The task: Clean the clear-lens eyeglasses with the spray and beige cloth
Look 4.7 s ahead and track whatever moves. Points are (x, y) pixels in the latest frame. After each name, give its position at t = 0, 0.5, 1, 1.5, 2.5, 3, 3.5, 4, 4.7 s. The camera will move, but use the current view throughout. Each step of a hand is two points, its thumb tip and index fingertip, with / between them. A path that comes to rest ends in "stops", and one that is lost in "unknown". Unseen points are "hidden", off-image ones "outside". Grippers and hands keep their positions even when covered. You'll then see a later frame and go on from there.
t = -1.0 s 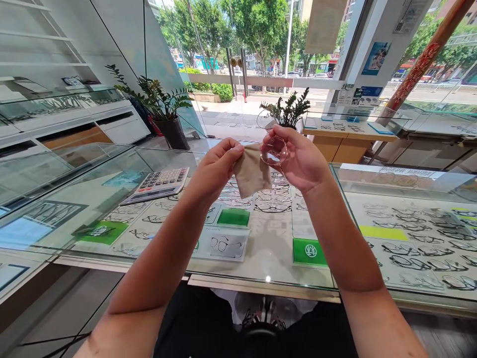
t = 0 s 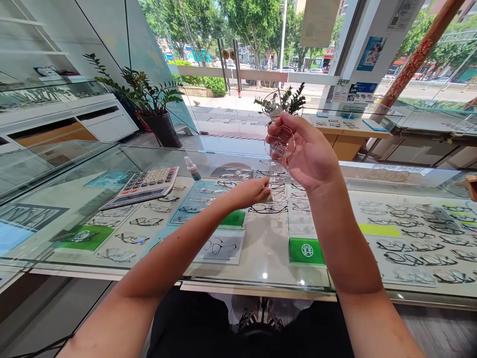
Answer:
beige cleaning cloth: (267, 195) (256, 161) (250, 163) (251, 163) (244, 170) (251, 162) (258, 158) (265, 154) (267, 151)
thin rose-gold clear-lens eyeglasses: (279, 137) (284, 132) (273, 130) (265, 131) (259, 132) (267, 131) (273, 128) (279, 126) (278, 128)
left hand: (271, 191)/(267, 192) (253, 141)/(245, 148) (252, 129)/(247, 142) (255, 134)/(243, 149) (254, 140)/(250, 151) (263, 140)/(259, 136) (268, 139)/(261, 151) (276, 143)/(270, 145) (279, 151)/(284, 143)
right hand: (285, 101)/(276, 123) (293, 95)/(282, 119) (275, 113)/(272, 126) (265, 121)/(266, 131) (250, 131)/(253, 139) (269, 120)/(271, 128) (278, 117)/(279, 124) (283, 111)/(283, 119) (279, 113)/(279, 123)

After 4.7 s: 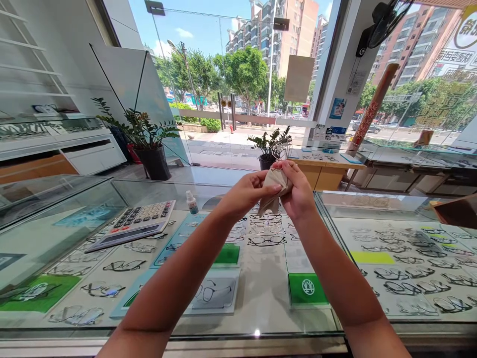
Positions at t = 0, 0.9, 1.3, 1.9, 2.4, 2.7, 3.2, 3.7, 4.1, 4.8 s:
beige cleaning cloth: (274, 188) (274, 188) (272, 192) (256, 179) (257, 181) (259, 182) (259, 182) (259, 182) (257, 186) (265, 177)
thin rose-gold clear-lens eyeglasses: (281, 171) (278, 172) (276, 172) (270, 171) (268, 178) (270, 178) (271, 178) (272, 180) (267, 186) (278, 176)
left hand: (284, 189)/(285, 181) (284, 190)/(284, 184) (274, 167)/(274, 183) (249, 153)/(260, 169) (256, 162)/(259, 172) (266, 178)/(267, 170) (263, 173)/(265, 172) (261, 170)/(265, 172) (260, 158)/(261, 172) (253, 155)/(263, 159)
right hand: (282, 162)/(281, 167) (283, 163)/(281, 169) (277, 164)/(276, 167) (276, 170)/(277, 176) (263, 182)/(266, 186) (266, 180)/(267, 182) (266, 180)/(267, 183) (268, 180)/(269, 184) (263, 185)/(262, 186) (288, 160)/(286, 164)

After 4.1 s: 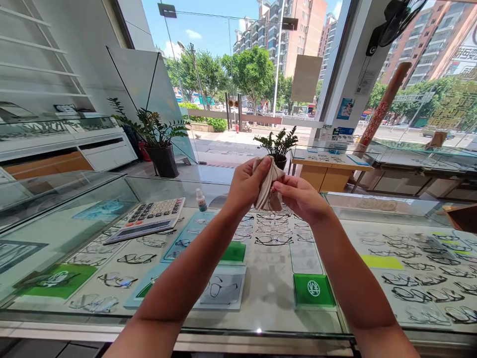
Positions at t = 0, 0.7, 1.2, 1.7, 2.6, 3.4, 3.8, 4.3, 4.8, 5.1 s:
beige cleaning cloth: (268, 185) (275, 177) (274, 196) (273, 210) (283, 190) (278, 199) (280, 199) (282, 195) (279, 195) (274, 189)
thin rose-gold clear-lens eyeglasses: (278, 186) (289, 176) (293, 176) (288, 178) (293, 179) (294, 179) (294, 180) (294, 175) (290, 175) (295, 179)
left hand: (272, 158)/(272, 172) (265, 155)/(274, 159) (265, 160)/(275, 178) (280, 188)/(281, 189) (286, 173)/(273, 176) (291, 179)/(285, 174) (294, 183)/(290, 171) (295, 191)/(294, 188) (287, 169)/(286, 183) (276, 163)/(279, 180)
right hand: (275, 184)/(273, 185) (299, 161)/(296, 164) (298, 165)/(296, 170) (296, 167)/(292, 173) (297, 161)/(296, 166) (297, 161)/(297, 168) (298, 161)/(298, 168) (296, 161)/(293, 169) (290, 165)/(290, 170) (300, 161)/(300, 166)

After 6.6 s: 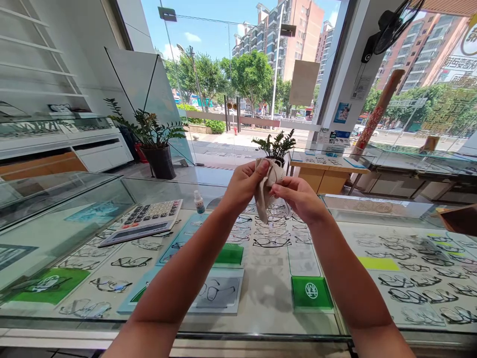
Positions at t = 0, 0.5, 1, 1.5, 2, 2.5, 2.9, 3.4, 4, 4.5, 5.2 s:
beige cleaning cloth: (265, 186) (264, 186) (246, 185) (257, 180) (249, 177) (224, 172) (229, 171) (228, 169) (234, 171) (236, 172) (238, 173)
thin rose-gold clear-lens eyeglasses: (277, 184) (276, 182) (285, 167) (281, 177) (288, 175) (270, 159) (273, 159) (273, 159) (283, 156) (281, 159) (278, 156)
left hand: (270, 163)/(271, 178) (271, 164)/(270, 177) (256, 154)/(251, 162) (286, 195)/(280, 155) (280, 192)/(268, 154) (264, 168)/(231, 139) (264, 164)/(238, 143) (263, 165)/(243, 149) (266, 170)/(251, 145) (268, 170)/(252, 148) (269, 170)/(249, 142)
right hand: (272, 187)/(271, 190) (269, 188)/(269, 190) (293, 174)/(293, 181) (292, 187)/(295, 195) (310, 163)/(304, 166) (329, 161)/(321, 186) (282, 179)/(310, 151) (290, 177)/(307, 152) (299, 175)/(313, 154) (298, 175)/(307, 157) (294, 177)/(300, 160)

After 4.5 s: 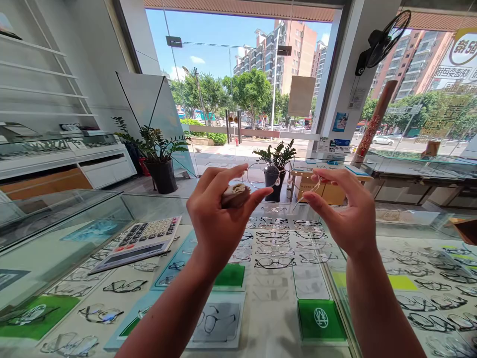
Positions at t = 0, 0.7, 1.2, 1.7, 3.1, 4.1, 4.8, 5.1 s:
beige cleaning cloth: (236, 195) (237, 196) (239, 196) (239, 190) (237, 194) (242, 193) (249, 213) (259, 234)
thin rose-gold clear-lens eyeglasses: (283, 179) (281, 175) (281, 176) (283, 177) (279, 169) (285, 176) (290, 181) (293, 188)
left hand: (270, 190)/(253, 169) (271, 191)/(249, 163) (272, 190)/(251, 164) (268, 186)/(254, 164) (267, 185)/(243, 163) (273, 188)/(249, 163) (268, 177)/(262, 171) (282, 187)/(284, 194)
right hand: (303, 195)/(312, 175) (298, 196)/(303, 177) (299, 195)/(306, 175) (303, 192)/(314, 171) (316, 180)/(313, 168) (317, 176)/(311, 176) (304, 188)/(303, 177) (292, 197)/(290, 193)

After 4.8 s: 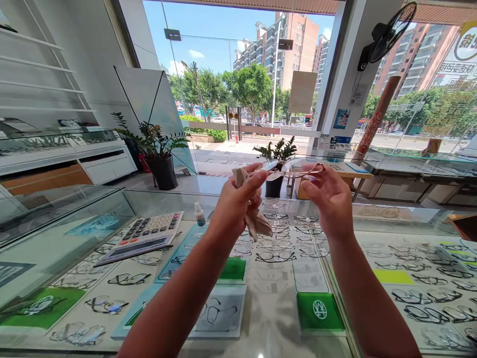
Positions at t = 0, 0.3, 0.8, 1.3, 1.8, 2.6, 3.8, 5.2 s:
beige cleaning cloth: (250, 207) (260, 227) (242, 211) (212, 200) (197, 208) (196, 213) (245, 188) (252, 182)
thin rose-gold clear-lens eyeglasses: (291, 176) (294, 182) (301, 175) (274, 191) hidden hidden hidden hidden
dark-framed eyeglasses: hidden hidden hidden hidden hidden hidden (268, 203) (275, 189)
left hand: (269, 172)/(263, 166) (282, 181)/(285, 188) (260, 169)/(257, 174) (232, 204)/(214, 211) (212, 212)/(191, 223) (212, 216)/(193, 227) (266, 192)/(260, 200) (271, 188)/(267, 185)
right hand: (304, 183)/(303, 172) (292, 191)/(291, 187) (295, 186)/(296, 186) (275, 199)/(276, 199) (276, 209)/(276, 212) (273, 205)/(275, 199) (283, 200)/(267, 193) (284, 187)/(284, 188)

